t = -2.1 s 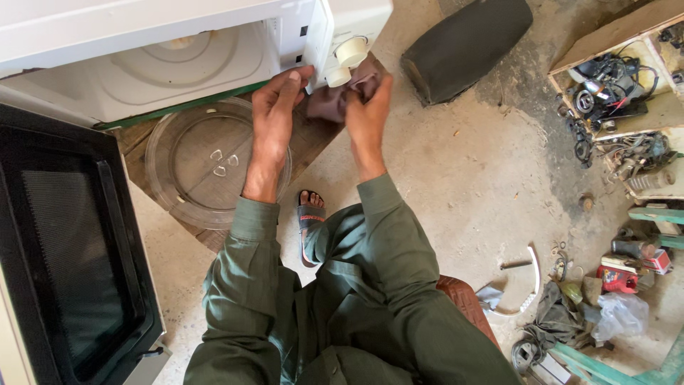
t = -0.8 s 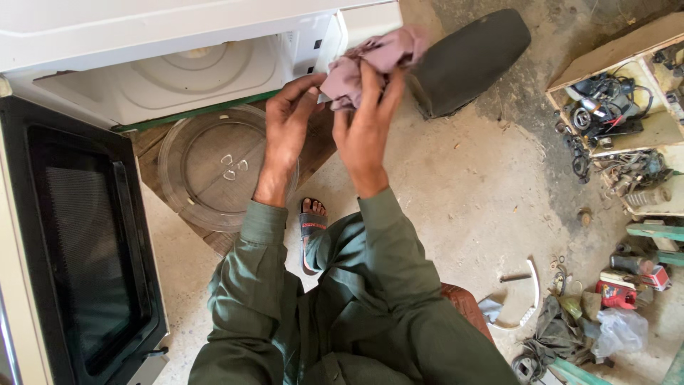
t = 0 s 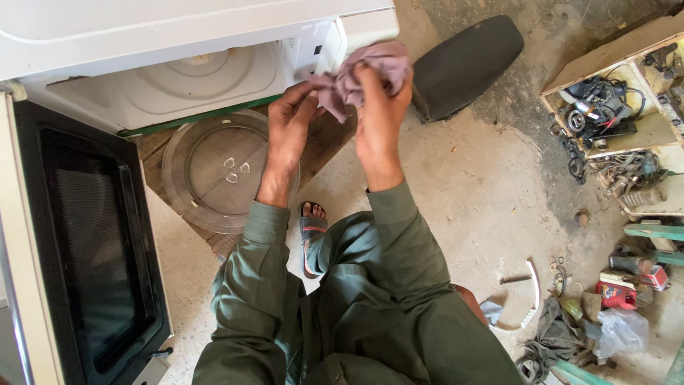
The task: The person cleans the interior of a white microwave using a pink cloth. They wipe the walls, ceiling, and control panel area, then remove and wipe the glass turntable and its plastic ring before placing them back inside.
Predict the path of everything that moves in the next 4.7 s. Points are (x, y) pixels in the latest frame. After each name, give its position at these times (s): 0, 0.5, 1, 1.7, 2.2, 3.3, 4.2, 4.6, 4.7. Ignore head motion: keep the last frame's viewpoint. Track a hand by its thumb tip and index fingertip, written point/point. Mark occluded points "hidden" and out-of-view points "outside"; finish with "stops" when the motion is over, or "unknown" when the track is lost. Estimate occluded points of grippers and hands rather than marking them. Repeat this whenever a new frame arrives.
pink cloth: (361, 75) (365, 73) (366, 60) (364, 66) (352, 106) (347, 95) (352, 91) (334, 111) (337, 111)
right hand: (362, 69)/(373, 54) (341, 84)/(367, 60) (335, 82)/(339, 61) (334, 90)/(342, 68) (355, 112)/(371, 89) (329, 114)/(355, 84) (328, 101)/(350, 87) (354, 91)/(357, 91) (362, 92)/(355, 89)

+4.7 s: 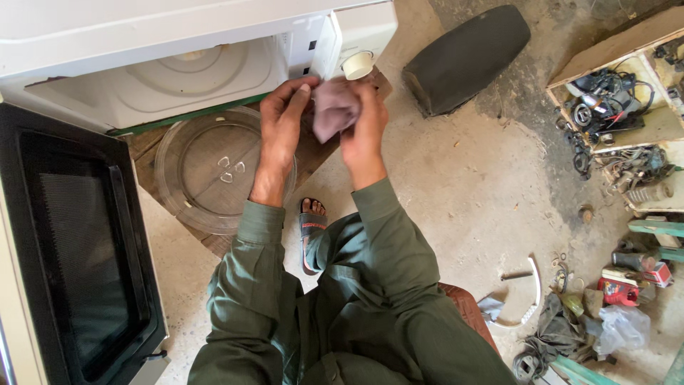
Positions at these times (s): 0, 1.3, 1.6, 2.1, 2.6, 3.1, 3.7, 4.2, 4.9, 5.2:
pink cloth: (335, 108) (319, 114) (306, 120) (278, 129) (237, 136) (282, 127) (280, 123) (276, 126) (310, 151) (289, 148)
plastic turntable roller ring: (224, 166) (224, 166) (224, 166) (224, 166) (224, 166) (224, 166) (225, 164) (218, 157) (252, 128) (236, 114)
left hand: (305, 89)/(317, 81) (284, 85)/(296, 76) (286, 88)/(294, 77) (255, 87)/(265, 78) (222, 107)/(228, 97) (176, 148)/(155, 143) (189, 141)/(195, 151) (201, 134)/(205, 147) (175, 139)/(178, 138) (156, 140)/(196, 136)
right hand: (360, 89)/(352, 85) (340, 99)/(350, 77) (307, 109)/(315, 95) (278, 130)/(281, 101) (220, 159)/(212, 113) (286, 120)/(279, 101) (281, 117)/(290, 89) (300, 108)/(271, 106) (306, 135)/(290, 126) (292, 130)/(276, 127)

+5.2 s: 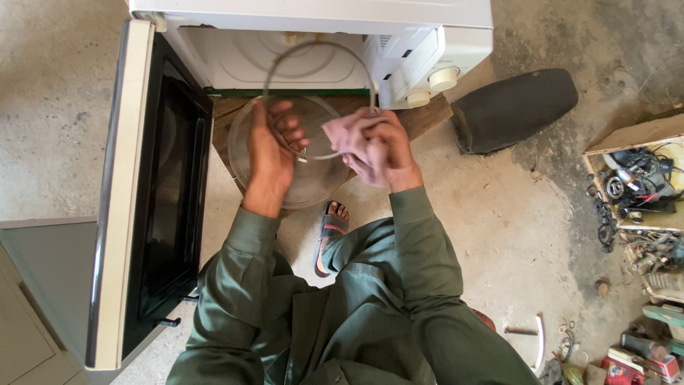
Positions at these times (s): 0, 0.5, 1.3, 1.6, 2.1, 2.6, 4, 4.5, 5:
pink cloth: (359, 141) (327, 145) (355, 126) (380, 111) (351, 125) (351, 119) (366, 115) (355, 127) (355, 137)
plastic turntable roller ring: (320, 101) (300, 93) (310, 101) (306, 117) (302, 138) (306, 108) (328, 85) (311, 103) (307, 82)
left hand: (252, 105)/(285, 110) (239, 99)/(269, 121) (249, 84)/(272, 95) (255, 86)/(274, 100) (298, 101)/(301, 115) (250, 81)/(274, 88) (284, 95)/(301, 108) (308, 131)/(287, 155) (340, 136)/(323, 136)
right hand: (366, 126)/(352, 120) (331, 136)/(318, 126) (366, 118)/(363, 110) (392, 102)/(389, 87) (361, 118)/(347, 94) (362, 105)/(355, 96) (368, 106)/(363, 95) (370, 105)/(352, 99) (359, 124)/(349, 118)

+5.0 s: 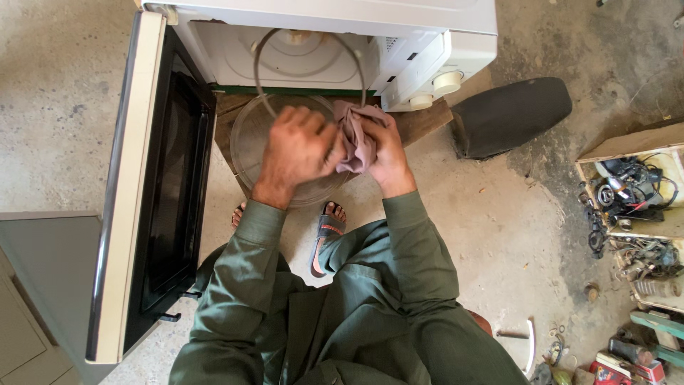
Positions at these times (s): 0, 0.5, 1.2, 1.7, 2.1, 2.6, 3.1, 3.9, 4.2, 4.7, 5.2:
pink cloth: (357, 134) (349, 126) (356, 125) (332, 138) (342, 134) (332, 137) (355, 126) (345, 132) (353, 124) (335, 139) (335, 134)
left hand: (343, 132)/(326, 131) (282, 87)/(307, 123) (276, 84)/(292, 129) (268, 81)/(292, 124) (265, 79)/(284, 123) (272, 82)/(298, 120) (270, 81)/(285, 124) (272, 78)/(292, 119) (264, 81)/(278, 127) (274, 78)/(293, 119) (271, 79)/(294, 114)
right hand: (361, 120)/(351, 114) (356, 107)/(350, 101) (362, 106)/(353, 99) (340, 119)/(332, 111) (349, 113)/(337, 109) (343, 118)/(333, 111) (366, 101)/(352, 99) (354, 110)/(343, 109) (367, 102)/(355, 98) (339, 118)/(327, 119) (351, 115)/(335, 110)

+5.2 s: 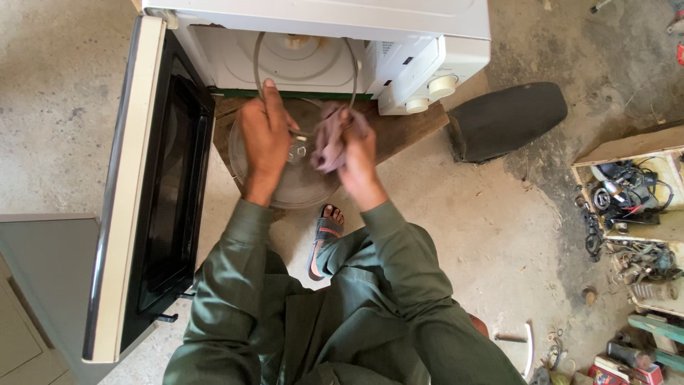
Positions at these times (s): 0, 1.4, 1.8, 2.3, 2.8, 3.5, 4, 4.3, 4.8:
pink cloth: (332, 137) (314, 144) (345, 128) (316, 149) (349, 126) (326, 142) (337, 133) (318, 146) (355, 124)
plastic turntable roller ring: (306, 78) (321, 70) (302, 69) (318, 74) (302, 75) (314, 72) (311, 71) (320, 73) (308, 75)
left hand: (270, 83)/(292, 118) (288, 100)/(307, 110) (270, 95)/(287, 114) (286, 98)/(300, 118) (258, 90)/(275, 115) (280, 95)/(293, 118) (277, 97)/(292, 121) (289, 102)/(300, 124) (270, 92)/(282, 120)
right hand: (348, 118)/(332, 113) (319, 126)/(315, 117) (353, 115)/(344, 102) (320, 133)/(316, 123) (358, 110)/(347, 98) (333, 130)/(326, 118) (346, 117)/(339, 106) (323, 129)/(320, 124) (370, 107)/(361, 93)

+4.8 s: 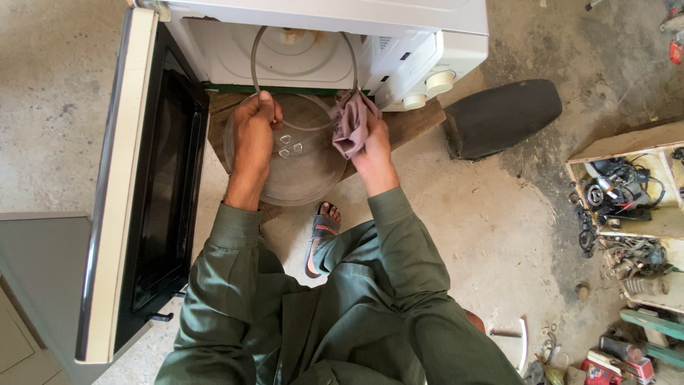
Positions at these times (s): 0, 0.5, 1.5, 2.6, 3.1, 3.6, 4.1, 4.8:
pink cloth: (352, 122) (317, 139) (320, 141) (334, 131) (298, 152) (339, 125) (317, 141) (346, 124)
plastic turntable roller ring: (305, 73) (322, 66) (284, 75) (283, 74) (284, 73) (292, 74) (290, 68) (298, 89)
left hand: (266, 90)/(278, 118) (291, 100)/(306, 109) (223, 90)/(256, 114) (217, 81)/(241, 110) (218, 90)/(248, 112) (235, 95)/(264, 115) (231, 101)/(266, 115) (235, 79)/(255, 115)
right hand: (367, 105)/(357, 92) (322, 122)/(321, 116) (327, 128)/(318, 113) (351, 128)/(349, 111) (299, 144)/(299, 126) (350, 108)/(347, 101) (322, 122)/(317, 117) (358, 104)/(354, 98)

